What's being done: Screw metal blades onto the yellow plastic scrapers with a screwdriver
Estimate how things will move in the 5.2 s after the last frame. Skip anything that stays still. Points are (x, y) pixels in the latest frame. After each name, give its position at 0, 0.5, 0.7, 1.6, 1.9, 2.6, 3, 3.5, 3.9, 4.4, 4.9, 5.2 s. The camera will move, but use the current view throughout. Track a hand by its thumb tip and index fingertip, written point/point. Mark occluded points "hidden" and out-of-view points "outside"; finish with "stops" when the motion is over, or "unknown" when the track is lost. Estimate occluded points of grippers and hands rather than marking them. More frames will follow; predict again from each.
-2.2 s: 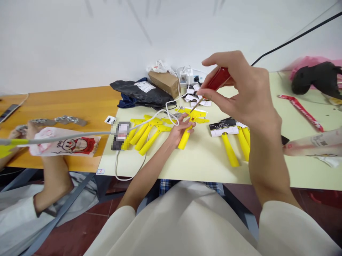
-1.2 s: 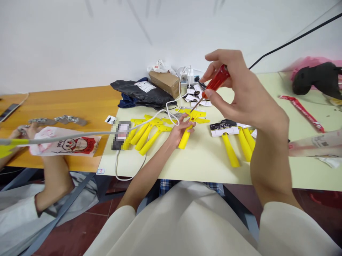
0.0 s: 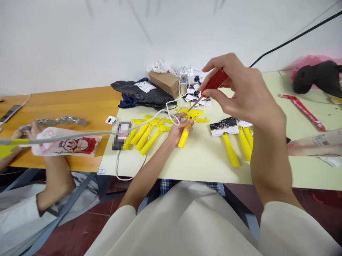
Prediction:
red-handled screwdriver: (212, 85) (219, 99) (268, 118) (241, 132) (239, 134) (245, 118) (236, 121) (236, 122) (237, 123) (240, 124) (240, 125) (242, 127)
yellow plastic scraper: (186, 131) (185, 130) (184, 131) (184, 145) (183, 144) (184, 135) (182, 135) (182, 135) (182, 135) (183, 135) (181, 139) (180, 140)
left hand: (191, 123)/(186, 115) (190, 123)/(185, 114) (190, 124)/(184, 113) (189, 142)/(184, 133) (188, 141)/(184, 132) (188, 129)/(183, 124) (186, 127)/(181, 123) (186, 128)/(180, 123) (186, 127)/(180, 124) (188, 129)/(181, 123) (190, 131)/(180, 126) (190, 132)/(181, 126)
right hand: (203, 98)/(201, 72) (208, 110)/(214, 92) (271, 120)/(295, 122) (244, 132)/(244, 129) (243, 133)/(241, 131) (253, 114)/(251, 116) (242, 117)/(242, 119) (242, 117)/(242, 120) (243, 118)/(243, 121) (246, 118)/(246, 122) (245, 119)/(247, 124) (248, 122)/(249, 124)

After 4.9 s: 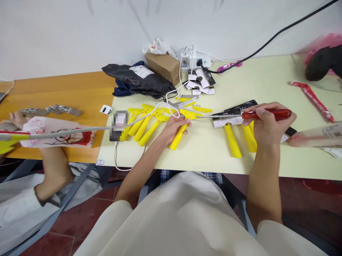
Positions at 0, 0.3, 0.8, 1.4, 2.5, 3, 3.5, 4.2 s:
red-handled screwdriver: (247, 115) (250, 117) (250, 115) (245, 115) (213, 90) (212, 89) (213, 88) (206, 90)
yellow plastic scraper: (182, 129) (180, 131) (179, 135) (178, 137) (177, 134) stops
left hand: (192, 122)/(181, 116) (191, 122)/(181, 116) (194, 127)/(188, 122) (195, 131)/(190, 124) (191, 120)/(186, 117) stops
right hand: (254, 108)/(255, 113) (257, 111)/(259, 114) (255, 108)/(256, 111) (245, 105)/(245, 108) (206, 97)/(204, 98) (204, 97)/(204, 96) (206, 96)/(204, 96) (197, 100)/(194, 88)

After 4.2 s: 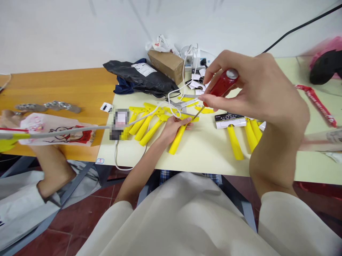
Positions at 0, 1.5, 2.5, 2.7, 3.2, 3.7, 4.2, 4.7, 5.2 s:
red-handled screwdriver: (215, 91) (206, 90) (209, 86) (210, 86) (215, 84) (212, 88) (208, 91) (210, 90) (211, 87)
right hand: (204, 102)/(202, 89) (203, 103)/(196, 87) (198, 97)/(197, 76) (204, 99)/(198, 83) (205, 101)/(207, 84) unknown

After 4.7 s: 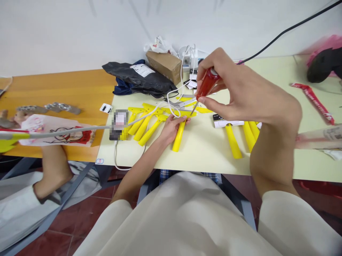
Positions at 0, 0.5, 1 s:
red-handled screwdriver: (204, 89) (205, 86) (197, 84)
right hand: (205, 106)/(193, 86) (199, 101)/(195, 83) (185, 97)/(192, 77)

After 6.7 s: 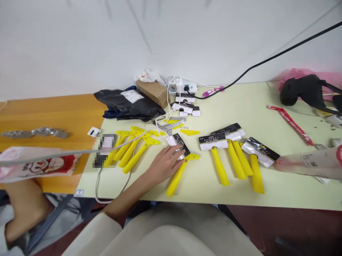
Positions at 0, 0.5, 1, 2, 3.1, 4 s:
red-handled screwdriver: hidden hidden (238, 136) (210, 114) (190, 112) (194, 104)
yellow plastic scraper: (180, 171) (180, 171) (180, 171) (163, 114) (147, 89) (168, 124)
black and white cardboard blade sleeve: (178, 146) (179, 136) (183, 134) (183, 117) (170, 117) (169, 107)
left hand: (182, 160)/(185, 151) (176, 152)/(182, 142) (183, 156)/(177, 132) (174, 104)/(169, 101) (156, 64)/(161, 59) (166, 91)/(168, 97)

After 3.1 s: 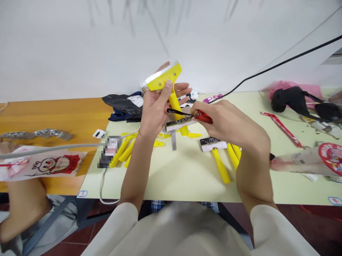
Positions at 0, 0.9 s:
red-handled screwdriver: (198, 115) (202, 109)
yellow plastic scraper: (172, 96) (185, 124)
black and white cardboard blade sleeve: (181, 119) (181, 111)
left hand: (176, 77)/(177, 73) (181, 98)/(180, 103)
right hand: (201, 120)/(195, 119) (198, 112)/(195, 114)

